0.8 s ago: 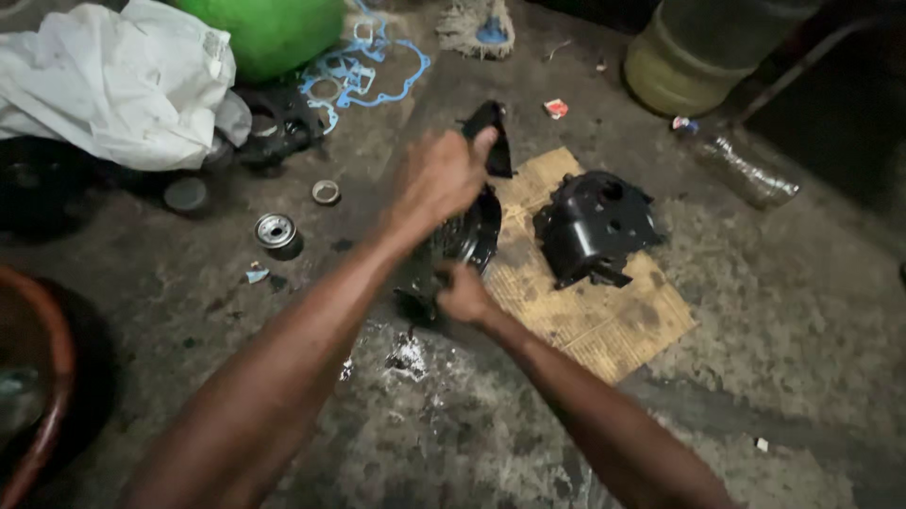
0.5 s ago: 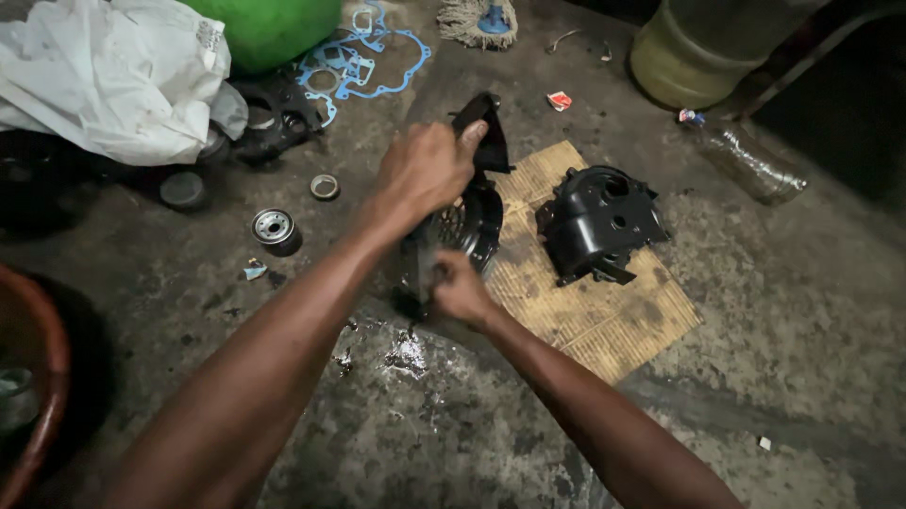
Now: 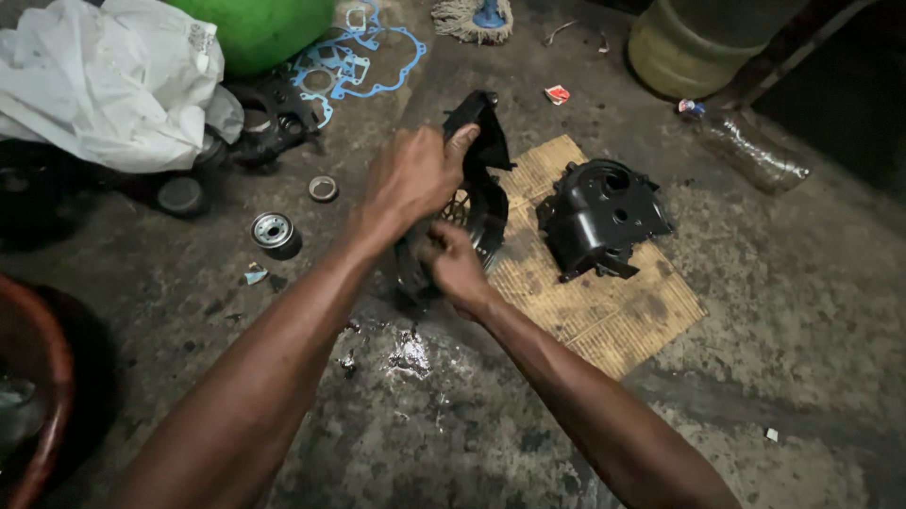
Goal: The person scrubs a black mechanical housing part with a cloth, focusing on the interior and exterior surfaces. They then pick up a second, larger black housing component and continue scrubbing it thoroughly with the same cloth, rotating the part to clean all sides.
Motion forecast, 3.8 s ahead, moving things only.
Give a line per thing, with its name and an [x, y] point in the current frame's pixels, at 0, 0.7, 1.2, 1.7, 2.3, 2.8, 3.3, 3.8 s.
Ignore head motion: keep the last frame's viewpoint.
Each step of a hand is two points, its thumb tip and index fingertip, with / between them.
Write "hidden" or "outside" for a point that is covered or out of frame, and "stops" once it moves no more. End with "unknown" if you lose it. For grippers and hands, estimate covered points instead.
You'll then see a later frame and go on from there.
dirty gray cloth: [425, 249] [439, 254] [487, 159] hidden hidden [444, 251] [479, 234] [493, 270]
left hand: [473, 129]/[436, 164] [480, 114]/[444, 143] [481, 110]/[450, 137] [486, 117]/[452, 142] [488, 133]/[448, 158] [486, 132]/[448, 155] [473, 128]/[437, 152] [495, 132]/[455, 155]
right hand: [421, 258]/[413, 246] [453, 276]/[434, 243] [487, 201]/[480, 177] [466, 205]/[461, 173] [467, 199]/[469, 185] [450, 287]/[447, 278] [479, 233]/[495, 208] [519, 242]/[544, 217]

